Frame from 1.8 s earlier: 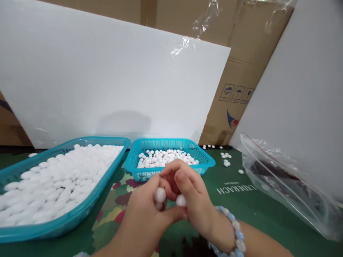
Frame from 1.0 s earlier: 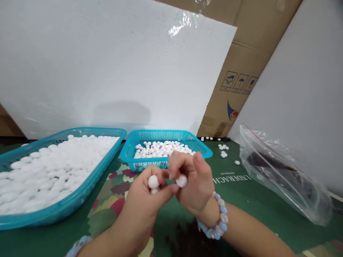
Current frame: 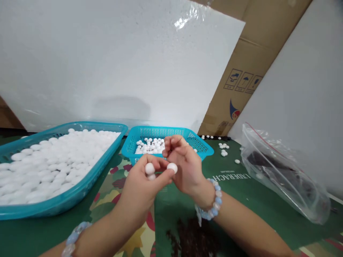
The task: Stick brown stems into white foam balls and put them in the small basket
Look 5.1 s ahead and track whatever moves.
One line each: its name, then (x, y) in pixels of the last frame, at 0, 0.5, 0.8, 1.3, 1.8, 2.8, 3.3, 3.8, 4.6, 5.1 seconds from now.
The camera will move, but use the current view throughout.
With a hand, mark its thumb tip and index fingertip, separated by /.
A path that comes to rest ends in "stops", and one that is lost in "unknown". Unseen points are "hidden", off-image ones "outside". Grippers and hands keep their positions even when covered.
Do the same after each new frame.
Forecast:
white foam ball: (172, 168) (168, 164) (168, 165) (164, 161) (164, 182) hidden hidden hidden (208, 169) (208, 166)
white foam ball: (150, 168) (147, 166) (147, 168) (144, 164) (149, 167) (152, 163) (143, 170) (173, 202) (163, 164) (167, 161)
white foam ball: (152, 176) (149, 173) hidden hidden hidden hidden (141, 181) hidden hidden hidden
small brown stem: hidden hidden hidden hidden hidden hidden hidden hidden (176, 179) (179, 170)
left hand: (173, 166)/(158, 171) (168, 164)/(157, 167) (170, 165)/(160, 171) (166, 160)/(155, 165) (167, 178)/(157, 177) (173, 161)/(162, 165) (159, 160)/(154, 178) (170, 191)/(175, 205) (164, 162)/(168, 156) (167, 159)/(171, 152)
right hand: (174, 151)/(174, 146) (166, 143)/(170, 139) (165, 148)/(166, 146) (168, 158)/(169, 145) (187, 207)/(167, 210) (171, 141)/(162, 140) (185, 235)/(176, 226) (187, 241)/(184, 236) (177, 179)/(177, 182) (180, 168)/(185, 181)

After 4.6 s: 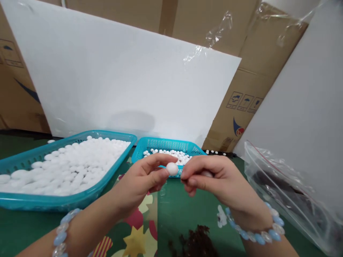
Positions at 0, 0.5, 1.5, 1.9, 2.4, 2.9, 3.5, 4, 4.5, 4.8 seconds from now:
white foam ball: (207, 174) (208, 172) (210, 177) (208, 175) (200, 173) (194, 177) hidden hidden hidden hidden
white foam ball: (172, 169) (175, 166) (176, 173) (175, 176) (173, 175) (172, 178) (172, 172) (206, 151) (216, 162) hidden
white foam ball: hidden hidden (153, 179) (154, 179) (154, 178) (153, 180) (150, 171) hidden hidden hidden
small brown stem: (183, 180) (186, 173) (185, 175) (184, 177) (181, 177) hidden hidden hidden hidden hidden
left hand: (173, 167)/(176, 163) (176, 165)/(179, 160) (178, 179)/(171, 173) (177, 182)/(174, 173) (174, 180)/(176, 175) (171, 184)/(173, 181) (174, 175)/(162, 161) (105, 135)/(104, 130) (103, 169)/(101, 167) (102, 158)/(101, 156)
right hand: (184, 182)/(184, 181) (186, 172)/(190, 181) (185, 175)/(186, 181) (184, 174)/(186, 182) (179, 173)/(185, 180) (177, 175)/(175, 176) (175, 176)/(166, 170) (201, 151)/(209, 148) (204, 146)/(203, 149) (195, 220)/(184, 223)

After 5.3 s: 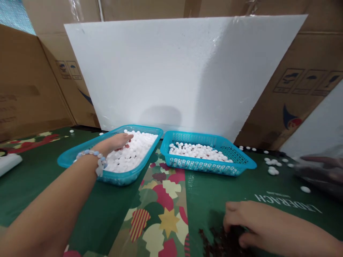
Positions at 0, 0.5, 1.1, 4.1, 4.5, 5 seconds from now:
handful of white foam balls: hidden (117, 122) (125, 127) hidden (189, 152) (191, 151)
left hand: (135, 136)/(133, 142) (120, 111)/(128, 119) (125, 119)/(125, 122) unknown
right hand: (241, 236)/(231, 242) (234, 228)/(232, 239) (228, 194)/(227, 192) (237, 172)/(239, 175) (214, 158)/(219, 156) (199, 157)/(202, 159)

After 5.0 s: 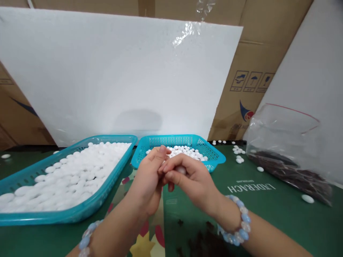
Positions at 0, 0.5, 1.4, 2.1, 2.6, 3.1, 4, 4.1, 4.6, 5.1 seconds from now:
handful of white foam balls: (157, 166) (160, 164) (164, 167) (168, 169) (168, 175) (173, 173) (173, 171) (173, 171) (174, 171) (177, 178)
small brown stem: (179, 163) (177, 158) hidden (179, 161) (177, 164) (185, 166) (188, 169) (188, 170) (188, 170) (191, 177)
left hand: (167, 144)/(170, 157) (151, 138)/(166, 160) (165, 153)/(170, 158) (176, 153)/(174, 153) (178, 156)/(170, 148) (184, 170)/(176, 158) (184, 177)/(177, 165) (184, 178)/(178, 165) (184, 179)/(179, 169) (190, 186)/(187, 190)
right hand: (164, 173)/(166, 176) (176, 161)/(179, 161) (175, 182)/(164, 187) (185, 162)/(183, 171) (183, 167)/(182, 175) (189, 164)/(190, 172) (191, 169)/(192, 180) (190, 168)/(191, 179) (191, 167)/(193, 178) (190, 170)/(198, 183)

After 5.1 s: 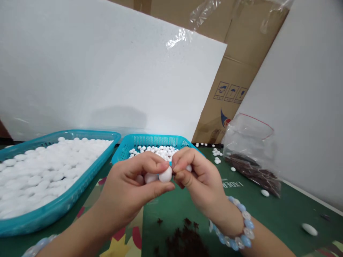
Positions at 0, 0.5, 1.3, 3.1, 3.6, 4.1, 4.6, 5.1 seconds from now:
handful of white foam balls: (159, 176) (159, 174) (155, 169) hidden hidden (192, 198) (172, 172) (165, 170)
left hand: (172, 183)/(169, 186) (174, 183)/(175, 173) (169, 176)/(161, 163) unknown
right hand: (173, 167)/(179, 179) (181, 170)/(184, 183) (183, 162)/(177, 166) (218, 136)/(219, 133) (216, 146)/(215, 145) (227, 133)/(226, 135) (184, 171)/(192, 176) (179, 175)/(182, 191)

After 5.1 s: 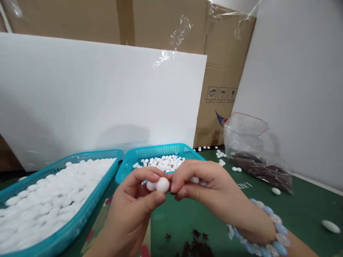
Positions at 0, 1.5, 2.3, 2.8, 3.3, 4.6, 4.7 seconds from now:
left hand: (169, 190)/(157, 184) (162, 184)/(158, 184) (162, 192)/(157, 191) (164, 194)/(162, 192) (164, 195)/(162, 196) (160, 184)/(160, 181) (160, 186)/(161, 184)
right hand: (172, 188)/(173, 203) (163, 181)/(167, 181) (160, 188)/(165, 188) (159, 192)/(166, 190) (159, 193)/(167, 191) (160, 184)/(167, 183) (160, 185)/(168, 183)

